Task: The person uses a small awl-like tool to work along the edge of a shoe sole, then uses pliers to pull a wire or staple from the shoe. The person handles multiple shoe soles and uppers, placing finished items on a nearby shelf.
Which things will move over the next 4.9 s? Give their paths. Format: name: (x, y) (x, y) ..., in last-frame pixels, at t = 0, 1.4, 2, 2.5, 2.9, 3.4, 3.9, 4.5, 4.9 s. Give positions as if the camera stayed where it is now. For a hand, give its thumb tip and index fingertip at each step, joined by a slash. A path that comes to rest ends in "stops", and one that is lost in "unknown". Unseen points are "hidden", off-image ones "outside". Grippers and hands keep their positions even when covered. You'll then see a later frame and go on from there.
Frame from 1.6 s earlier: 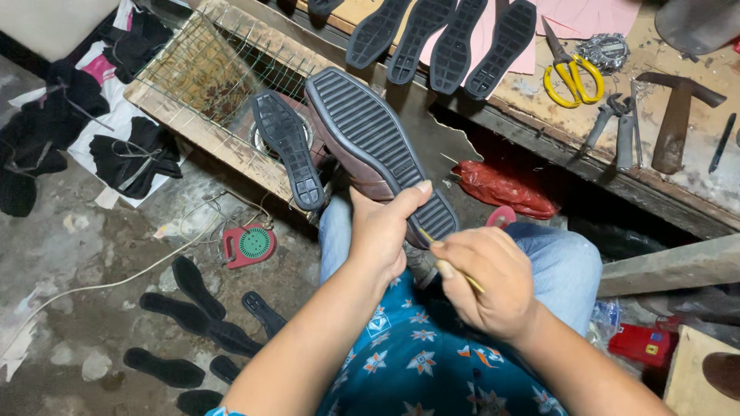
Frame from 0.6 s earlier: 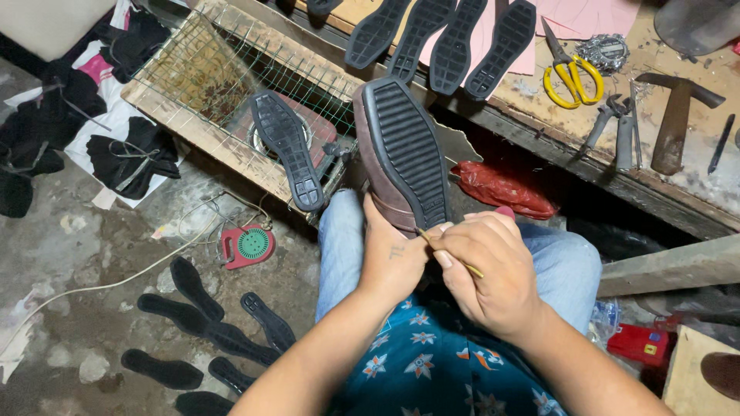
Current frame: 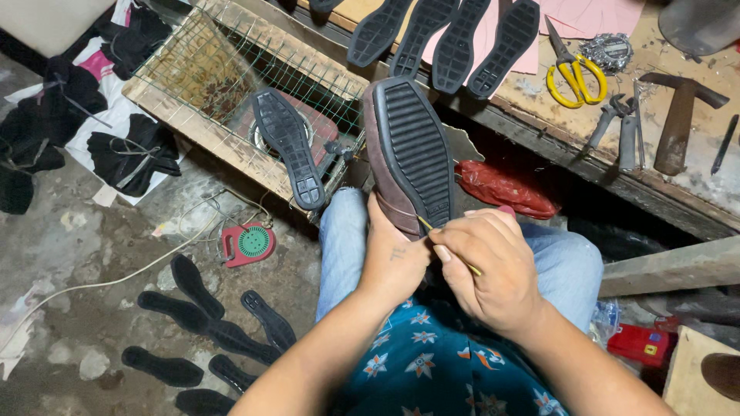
thin yellow awl-like stick: (450, 246) (538, 197) (572, 184) (530, 182) (534, 165) hidden hidden (603, 143) (530, 165)
black ribbed rubber sole: (414, 156) (464, 184) (503, 151) (474, 153) (464, 170) (452, 187) (485, 184) (484, 192) (471, 208)
brown shoe upper on a last: (390, 176) (477, 175) (514, 142) (484, 148) (473, 158) (442, 162) (478, 150) (474, 157) (463, 167)
left hand: (444, 228)/(400, 180) (485, 189)/(466, 150) (522, 153)/(506, 130) (492, 155)/(474, 131) (485, 178)/(462, 139) (480, 205)/(444, 136) (521, 151)/(487, 115) (508, 154)/(480, 128) (497, 174)/(473, 145)
right hand: (441, 249)/(438, 236) (526, 204)/(517, 172) (562, 186)/(559, 167) (531, 193)/(528, 181) (523, 171)/(515, 143) (462, 187)/(463, 148) (488, 190)/(502, 131) (603, 157)/(581, 122) (547, 176)/(530, 163)

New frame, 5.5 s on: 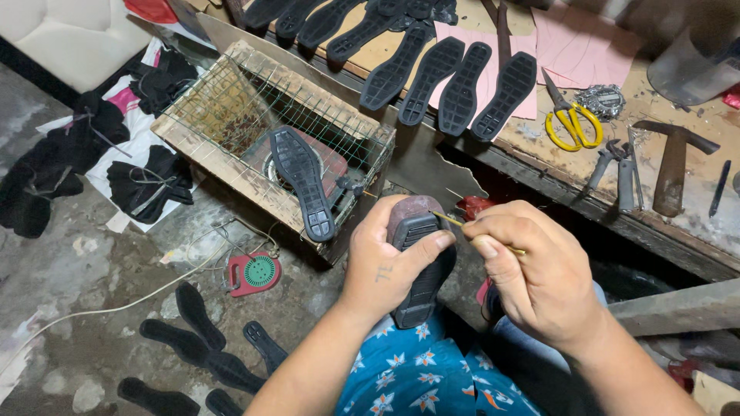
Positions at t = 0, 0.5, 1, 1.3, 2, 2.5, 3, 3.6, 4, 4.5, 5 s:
thin yellow awl-like stick: (476, 232) (485, 236) (488, 237) (466, 222) (480, 221) (488, 224) (491, 236) (571, 228) (574, 207) (573, 202) (583, 196)
black ribbed rubber sole: (423, 266) (440, 265) (434, 262) (429, 251) (435, 229) (436, 222) (440, 217) (495, 225) (537, 186) (545, 184) (552, 183)
brown shoe upper on a last: (414, 229) (431, 228) (424, 225) (423, 216) (438, 204) (444, 200) (449, 199) (484, 197) (528, 175) (536, 175) (542, 173)
left hand: (446, 239)/(428, 209) (460, 237)/(440, 208) (450, 233)/(429, 208) (440, 223)/(420, 197) (428, 193)/(409, 177) (426, 188)/(410, 175) (426, 183)/(412, 170) (511, 190)/(490, 173) (564, 185)/(533, 172) (559, 189)/(538, 168) (570, 188)/(543, 168)
right hand: (483, 240)/(478, 228) (494, 246)/(487, 234) (492, 250)/(487, 236) (477, 258)/(476, 239) (488, 253)/(489, 233) (493, 257)/(495, 238) (497, 266)/(497, 249) (579, 237)/(575, 224) (575, 214)/(575, 202) (567, 207)/(572, 199) (579, 202)/(583, 195)

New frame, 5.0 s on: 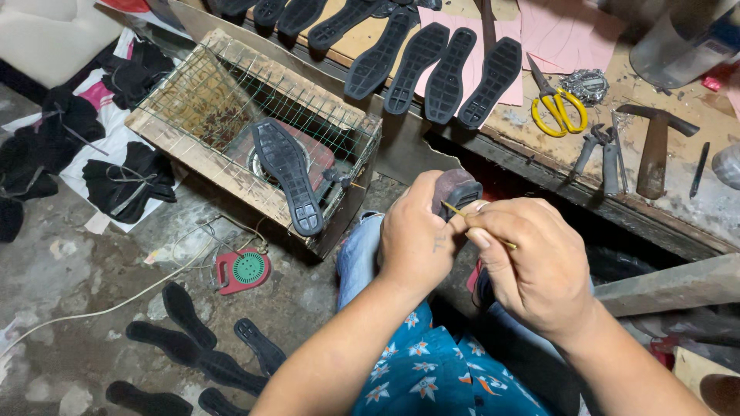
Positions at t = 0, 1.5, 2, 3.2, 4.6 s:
thin yellow awl-like stick: (478, 224) (560, 231) (548, 219) hidden hidden
black ribbed rubber sole: (461, 199) (464, 226) (463, 275) (478, 263) (486, 296)
brown shoe upper on a last: (450, 187) (454, 207) (484, 217) (477, 285) (482, 273)
left hand: (480, 206)/(452, 181) (491, 230)/(462, 200) (505, 254)/(475, 178) (436, 286)/(443, 246) (467, 306)/(467, 263)
right hand: (475, 230)/(477, 223) (559, 227)/(545, 214) (496, 238)/(494, 188) (537, 255)/(532, 253) (537, 293)/(552, 260)

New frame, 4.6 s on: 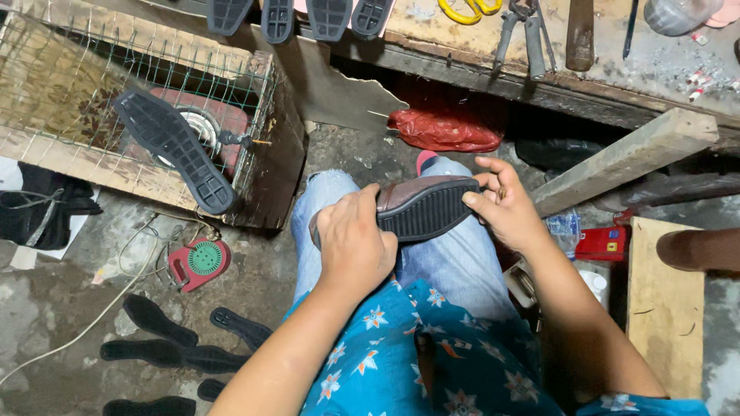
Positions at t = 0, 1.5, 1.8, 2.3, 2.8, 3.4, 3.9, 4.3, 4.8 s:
thin yellow awl-like stick: hidden (404, 220) (418, 218) (425, 219) hidden hidden (466, 208) (446, 214) (461, 216)
black ribbed rubber sole: (410, 216) (410, 212) (401, 221) (403, 225) (410, 223) (407, 230) (407, 231) (406, 232) (404, 236)
brown shoe upper on a last: (402, 194) (398, 198) (392, 201) (393, 204) (395, 206) (396, 212) stops
left hand: (385, 231)/(373, 186) (403, 230)/(372, 187) (404, 231)/(369, 190) (405, 233)/(368, 194) (402, 236)/(365, 199) (442, 226)/(415, 185) (441, 221)/(419, 190) stops
right hand: (468, 200)/(478, 161) (405, 229)/(397, 218) (416, 223)/(411, 216) (420, 224)/(415, 218) (486, 191)/(475, 175) (455, 215)/(465, 172) (464, 212)/(453, 205) (440, 220)/(434, 213) (458, 220)/(452, 211)

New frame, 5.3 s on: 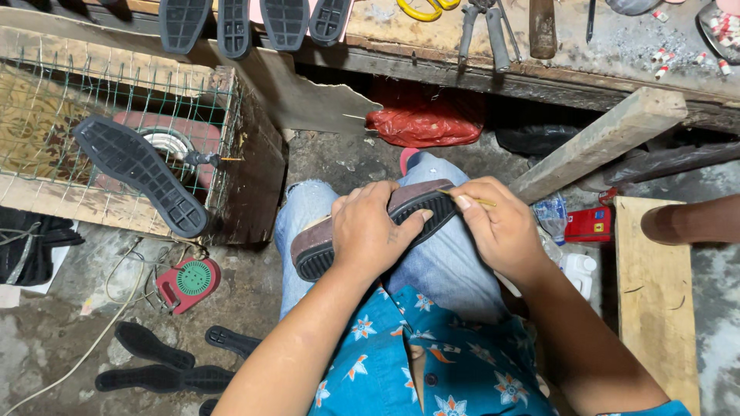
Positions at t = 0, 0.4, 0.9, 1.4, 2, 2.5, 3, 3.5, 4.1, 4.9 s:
thin yellow awl-like stick: (467, 198) (477, 198) (498, 199) hidden hidden hidden hidden hidden hidden hidden
black ribbed rubber sole: (387, 233) (386, 235) (380, 226) (294, 220) (261, 230) (238, 258) (237, 248) (238, 219) (267, 162) (262, 161)
brown shoe upper on a last: (376, 214) (377, 216) (369, 208) (338, 208) (332, 187) (343, 143) (338, 129) outside outside outside
left hand: (427, 218)/(397, 188) (426, 219)/(396, 191) (397, 220)/(376, 193) (235, 198)/(287, 168) (257, 223)/(262, 165) (206, 234)/(254, 201) (221, 227)/(251, 213) (236, 217)/(263, 213) (280, 180)/(288, 167) (276, 169)/(288, 167)
right hand: (463, 199)/(456, 194) (473, 197)/(464, 193) (497, 206)/(485, 187) (399, 237)/(381, 198) (395, 219)/(355, 178) (401, 189)/(347, 197) (444, 172)/(345, 160) (544, 20)/outside outside outside

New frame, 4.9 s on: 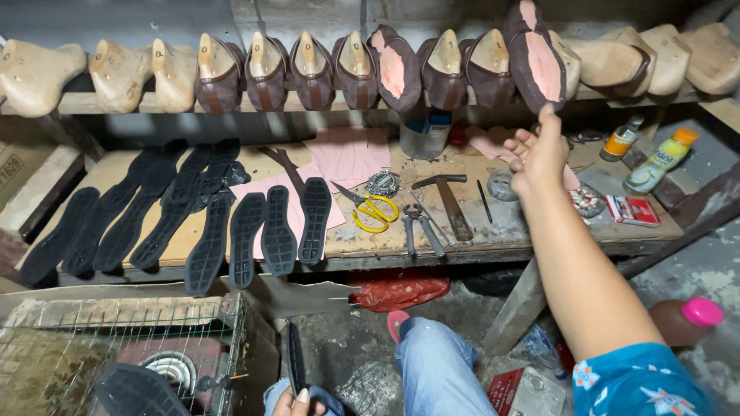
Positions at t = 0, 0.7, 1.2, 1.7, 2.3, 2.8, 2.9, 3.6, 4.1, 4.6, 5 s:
thin yellow awl-like stick: hidden (573, 205) (539, 205) (513, 205) hidden hidden hidden hidden hidden hidden hidden
black ribbed rubber sole: (296, 364) (303, 384) (312, 400) (309, 391) (310, 374) (313, 410) outside outside outside outside outside
dark brown lasted shoe with pink insole: (536, 55) (564, 129) (476, 185) (469, 189) (473, 194) stops
brown strapped lasted shoe with pink insole: (490, 67) (490, 67) (490, 67) (490, 67) (500, 64) (519, 110) (497, 146) (358, 395) (392, 394) (386, 399) (383, 405)
black grid-patterned rubber sole: (145, 395) (145, 395) (145, 395) (145, 395) (145, 395) (145, 395) (145, 395) (145, 395) (145, 395) (145, 395) outside
left hand: (309, 368)/(317, 364) (309, 386)/(321, 386) (312, 390)/(324, 392) (314, 388)/(323, 384) (317, 383)/(327, 377) (308, 403)/(329, 393) (307, 408)/(330, 388) outside/(284, 414) outside outside outside
right hand: (547, 99)/(532, 117) (582, 185)/(576, 170) (498, 208)/(503, 192) (484, 204)/(508, 186) (481, 69)/(517, 57) (577, 137)/(537, 132) (564, 185)/(521, 181) (393, 376)/(375, 401) (435, 360)/(441, 382) (434, 366)/(448, 397) (432, 379)/(446, 396)

